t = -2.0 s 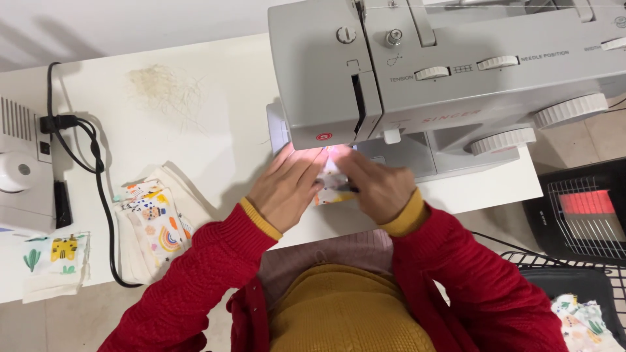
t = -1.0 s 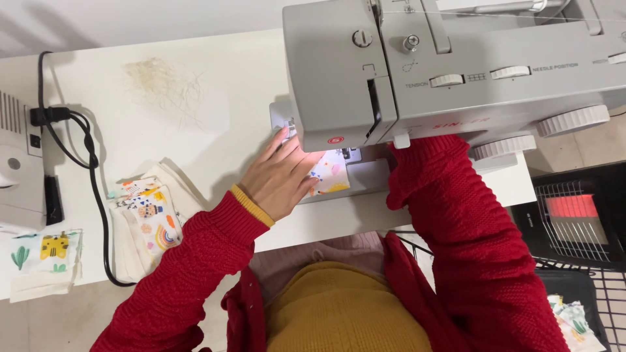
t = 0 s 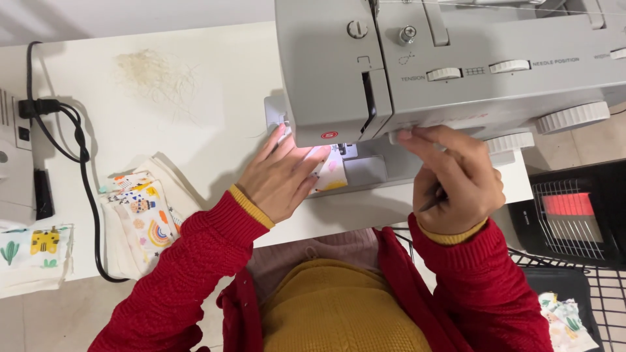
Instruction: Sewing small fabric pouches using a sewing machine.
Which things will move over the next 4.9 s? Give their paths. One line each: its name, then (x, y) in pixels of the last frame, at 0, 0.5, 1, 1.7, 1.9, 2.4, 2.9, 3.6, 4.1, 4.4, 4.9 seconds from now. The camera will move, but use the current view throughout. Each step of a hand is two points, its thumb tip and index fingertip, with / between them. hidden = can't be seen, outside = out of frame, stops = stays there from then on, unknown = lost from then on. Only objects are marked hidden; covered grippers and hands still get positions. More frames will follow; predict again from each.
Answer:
small folded printed fabric pouch: (326, 169) (325, 170) (326, 170) (323, 171) (322, 170) (320, 163) (319, 158) (307, 154) (288, 127) (285, 122) (284, 117)
black thread snips: (433, 200) (418, 201) (418, 199) (351, 218) (351, 221) (348, 217) (348, 211) (344, 197) (407, 226) (413, 210) (416, 208)
left hand: (313, 179)/(326, 148) (306, 176)/(324, 148) (307, 178)/(326, 149) (309, 179)/(322, 149) (310, 177)/(320, 148) (309, 170)/(308, 150) (309, 158)/(296, 141) (319, 184)/(326, 151) (315, 172)/(322, 148) (314, 167)/(316, 154) (318, 163)/(295, 165)
right hand: (438, 152)/(410, 134) (423, 155)/(397, 143) (417, 148)/(396, 144) (352, 200)/(335, 175) (351, 203)/(336, 178) (358, 195)/(336, 176) (360, 190)/(338, 171) (357, 185)/(344, 166) (398, 182)/(385, 167) (424, 165)/(400, 147) (416, 157)/(398, 149)

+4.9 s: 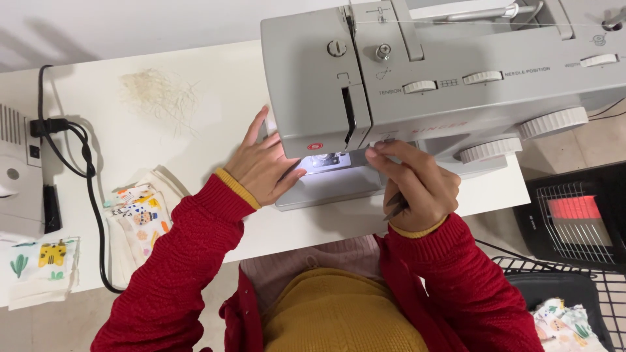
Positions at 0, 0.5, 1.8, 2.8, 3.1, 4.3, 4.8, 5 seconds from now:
small folded printed fabric pouch: (272, 128) (272, 123) (285, 174) (281, 202) (286, 196) (272, 222) (245, 244) (249, 258)
black thread snips: (397, 205) (399, 176) (360, 155) (317, 243) (322, 209) (301, 220) (267, 255) (282, 254)
left hand: (306, 169)/(286, 173) (304, 169)/(280, 165) (253, 158)/(247, 165) (265, 198)/(259, 194) (275, 210)/(269, 192) (252, 216)/(249, 213) (209, 262)/(205, 258) (220, 290)/(215, 287)
right hand: (395, 158)/(375, 151) (394, 176)/(374, 169) (360, 162)/(374, 145) (324, 209)/(300, 199) (336, 190)/(303, 179) (281, 227)/(277, 207) (265, 245)/(255, 235) (272, 271)/(261, 237)

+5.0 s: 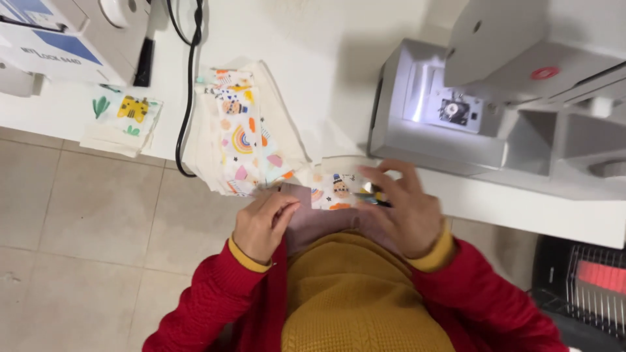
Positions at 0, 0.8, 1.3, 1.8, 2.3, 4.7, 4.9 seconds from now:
small folded printed fabric pouch: (338, 186) (325, 167) (330, 165) (329, 165) (330, 168) hidden hidden
rainbow print fabric piece with cream edge: (231, 138) (231, 138) (231, 138) (231, 138) (231, 138) (221, 94) (229, 103)
black thread snips: (374, 196) (335, 177) (318, 183) (324, 188) (341, 193) hidden hidden
left hand: (293, 203)/(291, 198) (290, 216)/(286, 212) (291, 216)/(289, 213) (289, 216)/(286, 212) (282, 157)/(278, 154) (250, 113)/(236, 97) (237, 104)/(231, 104)
right hand: (354, 209)/(362, 171) (328, 187)/(332, 164) (316, 193)/(326, 174) (320, 193)/(331, 181) (333, 202)/(339, 175) unknown

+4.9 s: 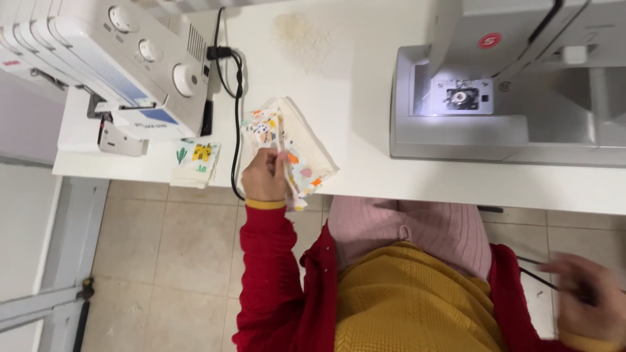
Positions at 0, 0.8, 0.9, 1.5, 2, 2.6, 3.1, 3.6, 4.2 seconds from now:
rainbow print fabric piece with cream edge: (276, 154) (264, 167) (261, 167) (327, 220) (343, 274) (365, 247) (377, 226) (367, 238) (382, 233)
black thread snips: hidden (459, 247) (449, 228) (397, 178) (429, 235) (425, 211) (470, 185) (440, 272) (417, 249)
left hand: (282, 155)/(277, 156) (248, 127)/(248, 121) (237, 130)/(243, 120) (300, 177)/(309, 184) (361, 228)/(390, 195) (360, 223)/(366, 216) (336, 218)/(339, 211) (334, 196)/(350, 186) (375, 211)/(380, 203)
right hand: (552, 271)/(547, 250) (443, 231)/(431, 216) (428, 216)/(410, 212) (354, 190)/(354, 174) (386, 242)/(380, 241) (389, 228)/(398, 190) (434, 184)/(431, 181) (409, 276)/(402, 269) (388, 260)/(383, 251)

